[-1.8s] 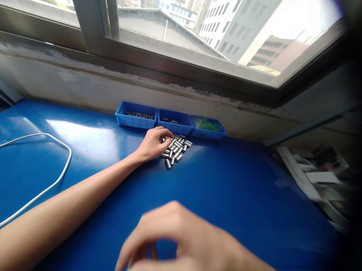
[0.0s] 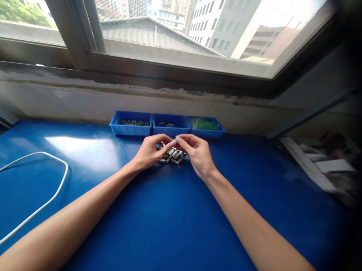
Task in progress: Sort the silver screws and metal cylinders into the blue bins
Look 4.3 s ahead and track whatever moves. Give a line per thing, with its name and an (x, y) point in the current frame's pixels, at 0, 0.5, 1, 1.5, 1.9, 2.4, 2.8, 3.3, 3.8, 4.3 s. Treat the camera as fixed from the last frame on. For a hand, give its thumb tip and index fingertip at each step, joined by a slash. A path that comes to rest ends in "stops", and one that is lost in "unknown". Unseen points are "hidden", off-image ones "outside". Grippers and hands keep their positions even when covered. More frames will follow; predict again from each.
silver metal cylinder: (173, 142) (161, 120) hidden hidden hidden hidden hidden hidden hidden hidden
silver metal cylinder: hidden (187, 146) (185, 150) (182, 145) (176, 146) hidden hidden hidden hidden hidden
silver metal cylinder: hidden hidden hidden hidden hidden (186, 147) (186, 147) (184, 147) (183, 147) (175, 138)
left hand: (175, 144)/(173, 146) (164, 120)/(162, 127) (174, 150)/(173, 143) (174, 150)/(174, 141) (172, 150)/(173, 145) (170, 147)/(171, 145) (170, 147)/(172, 145) (171, 148)/(172, 146) (170, 147)/(172, 145) (168, 141)/(170, 141)
right hand: (176, 138)/(177, 138) (189, 147)/(186, 145) (186, 152)/(184, 150) (183, 149)/(186, 145) (179, 149)/(179, 145) (178, 125)/(174, 122) (192, 148)/(192, 144) (186, 151)/(188, 148) (181, 147)/(184, 144) (179, 141)/(176, 137)

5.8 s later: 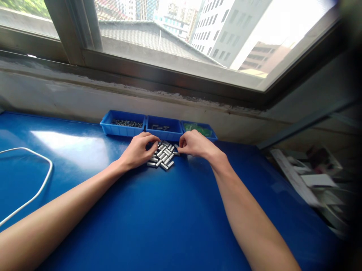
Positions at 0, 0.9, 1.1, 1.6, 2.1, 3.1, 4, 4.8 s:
silver metal cylinder: (177, 148) (172, 138) (172, 128) hidden hidden hidden hidden hidden
silver metal cylinder: hidden hidden hidden hidden hidden hidden (166, 161) (167, 150)
right hand: (180, 149)/(182, 150) (175, 137)/(175, 136) (174, 128)/(176, 128) (176, 149)/(176, 148) (182, 154)/(181, 154) (172, 128)/(174, 123) (171, 164)/(168, 161) (168, 155)/(165, 152)

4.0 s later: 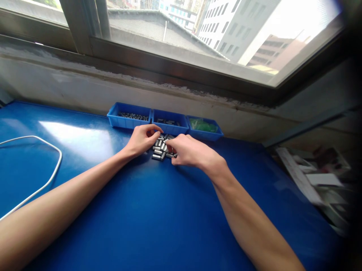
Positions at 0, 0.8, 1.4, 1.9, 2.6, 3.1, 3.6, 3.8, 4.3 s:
silver metal cylinder: (171, 154) (173, 143) (179, 121) hidden hidden hidden hidden hidden hidden
silver metal cylinder: hidden hidden (180, 148) (180, 148) (177, 141) (175, 124) hidden hidden hidden
right hand: (176, 158)/(173, 155) (174, 149)/(171, 145) (181, 125)/(180, 120) (184, 144)/(179, 142) (180, 146)/(178, 140) (179, 128)/(177, 123) (170, 144)/(175, 144) (168, 156)/(174, 152) (180, 157)/(177, 153)

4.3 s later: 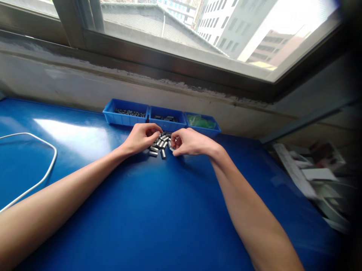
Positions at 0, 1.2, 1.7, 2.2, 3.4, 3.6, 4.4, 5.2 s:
silver metal cylinder: (163, 154) (163, 154) (163, 151) (169, 146) hidden hidden hidden hidden
silver metal cylinder: (153, 154) (153, 154) (153, 154) (153, 154) (153, 153) (155, 150) (167, 129) hidden
left hand: (159, 134)/(162, 134) (159, 133)/(162, 134) (157, 130)/(161, 130) (151, 132)/(155, 132) (150, 130)/(153, 129) (149, 130)/(153, 129) (151, 137)/(155, 138) (151, 132)/(154, 133)
right hand: (177, 153)/(175, 149) (171, 127)/(172, 126) (169, 154)/(170, 152) (171, 150)/(170, 143) (158, 154)/(156, 154) (162, 151)/(159, 153) (171, 131)/(166, 132) (167, 124)/(168, 122)

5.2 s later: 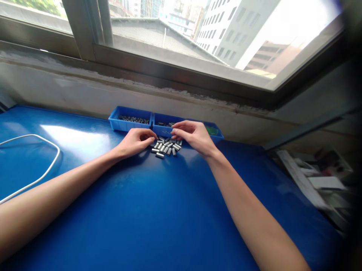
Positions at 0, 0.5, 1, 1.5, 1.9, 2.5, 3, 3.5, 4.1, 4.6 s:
silver metal cylinder: (160, 156) (159, 157) (167, 145) (177, 125) hidden hidden hidden hidden hidden hidden
silver metal cylinder: hidden hidden hidden (155, 152) (155, 152) (154, 151) (154, 151) (154, 150) (161, 151) (172, 123)
right hand: (171, 132)/(171, 129) (164, 159)/(161, 159) (168, 149)/(169, 142) (177, 127)/(179, 123) (158, 149)/(155, 146) (155, 151)/(154, 151) (152, 156)/(154, 156) (154, 151)/(154, 148) (164, 154)/(161, 147) (171, 129)/(172, 121)

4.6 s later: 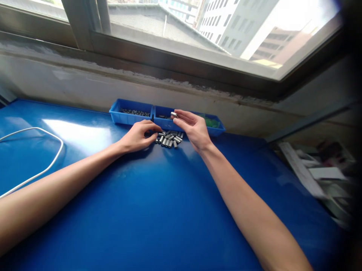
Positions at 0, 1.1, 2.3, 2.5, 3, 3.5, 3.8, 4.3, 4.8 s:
silver metal cylinder: hidden hidden hidden hidden (160, 137) (160, 131) (169, 134) (167, 113) hidden
left hand: (158, 135)/(163, 132) (161, 135)/(160, 131) (171, 117)/(171, 118) (168, 128)/(169, 129) (158, 140)/(162, 139) (160, 133)/(164, 129) (172, 135)/(170, 133) (170, 117)/(167, 112) (165, 132)/(168, 130)
right hand: (172, 120)/(173, 113) (178, 133)/(172, 128) (176, 132)/(171, 131) (177, 131)/(172, 130) (174, 133)/(170, 132) stops

